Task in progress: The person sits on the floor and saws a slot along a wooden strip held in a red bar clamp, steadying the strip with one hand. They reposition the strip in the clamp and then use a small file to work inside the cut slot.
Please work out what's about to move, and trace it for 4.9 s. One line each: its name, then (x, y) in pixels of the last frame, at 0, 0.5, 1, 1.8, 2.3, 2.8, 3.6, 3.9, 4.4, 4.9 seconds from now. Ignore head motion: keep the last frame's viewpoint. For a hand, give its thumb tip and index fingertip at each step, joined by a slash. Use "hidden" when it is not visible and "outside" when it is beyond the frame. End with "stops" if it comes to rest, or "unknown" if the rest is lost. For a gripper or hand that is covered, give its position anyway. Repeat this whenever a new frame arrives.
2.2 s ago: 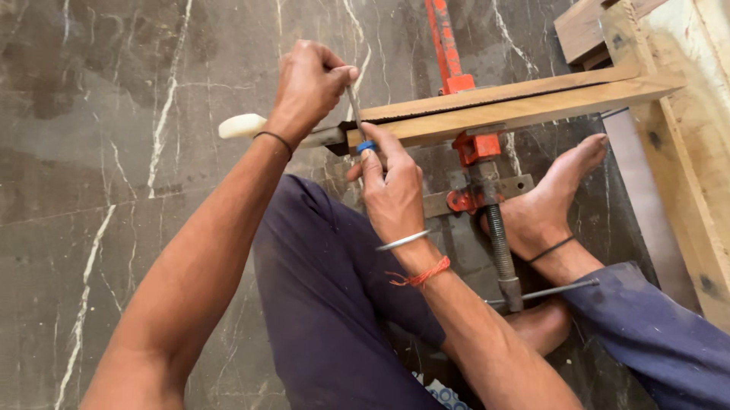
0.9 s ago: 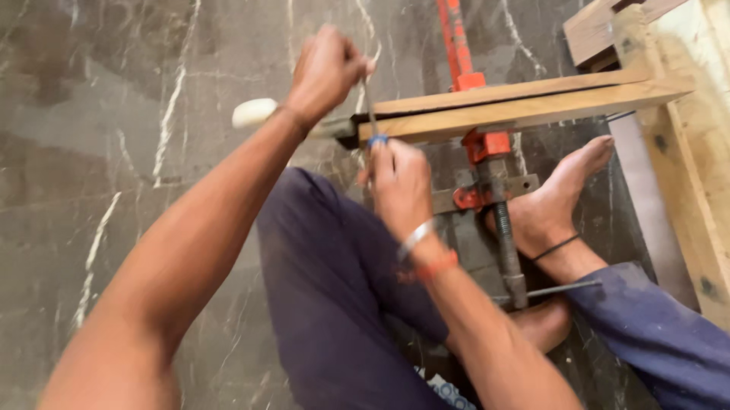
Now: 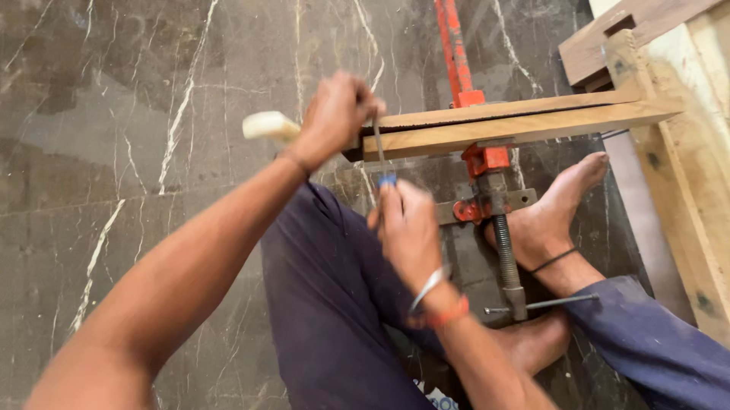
small metal file with blue handle: (383, 166) (381, 164) (382, 162) (387, 147) (385, 182) (386, 182) (382, 129) (392, 135) (393, 155) (393, 158)
left hand: (381, 103)/(366, 106) (379, 101)/(363, 105) (379, 102)/(365, 104) (382, 82)/(372, 89) (379, 113)/(373, 115) (380, 114)/(368, 117) (384, 74)/(370, 75) (386, 72)/(376, 78) (387, 95)/(378, 101) (386, 100)/(377, 106)
right hand: (387, 183)/(376, 205) (383, 180)/(374, 203) (385, 179)/(377, 202) (393, 168)/(374, 171) (388, 195)/(373, 211) (391, 196)/(378, 219) (383, 145)/(372, 168) (396, 157)/(382, 178) (395, 173)/(383, 195) (396, 178)/(382, 198)

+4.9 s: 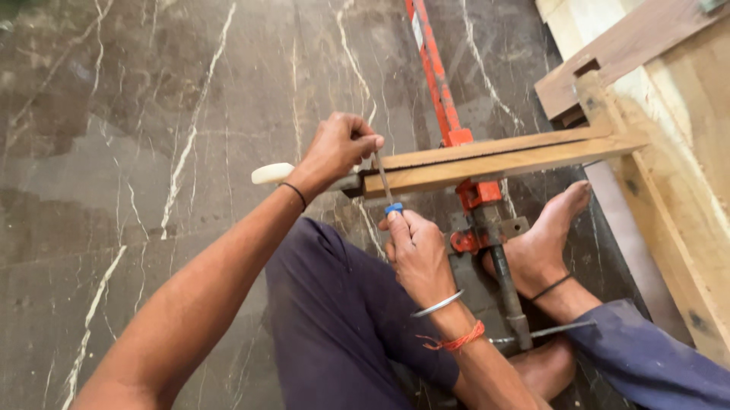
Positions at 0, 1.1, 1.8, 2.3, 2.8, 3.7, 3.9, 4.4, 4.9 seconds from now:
small metal file with blue handle: (389, 195) (384, 186) (384, 188) (386, 206) (386, 206) (384, 207) (375, 169) (377, 176) (384, 195)
left hand: (379, 141)/(370, 147) (377, 137)/(369, 143) (379, 133)/(368, 143) (373, 145)/(364, 150) (375, 148)/(367, 154) (376, 141)/(366, 147) (373, 123)/(363, 130) (371, 129)/(362, 137) (376, 141)/(368, 149)
right hand: (393, 215)/(381, 234) (391, 207)/(383, 220) (551, 154)/(551, 164) (390, 227)/(385, 239) (388, 230)/(384, 245) (385, 229)/(385, 247) (376, 189)/(374, 215) (380, 197)/(380, 226) (382, 208)/(382, 236)

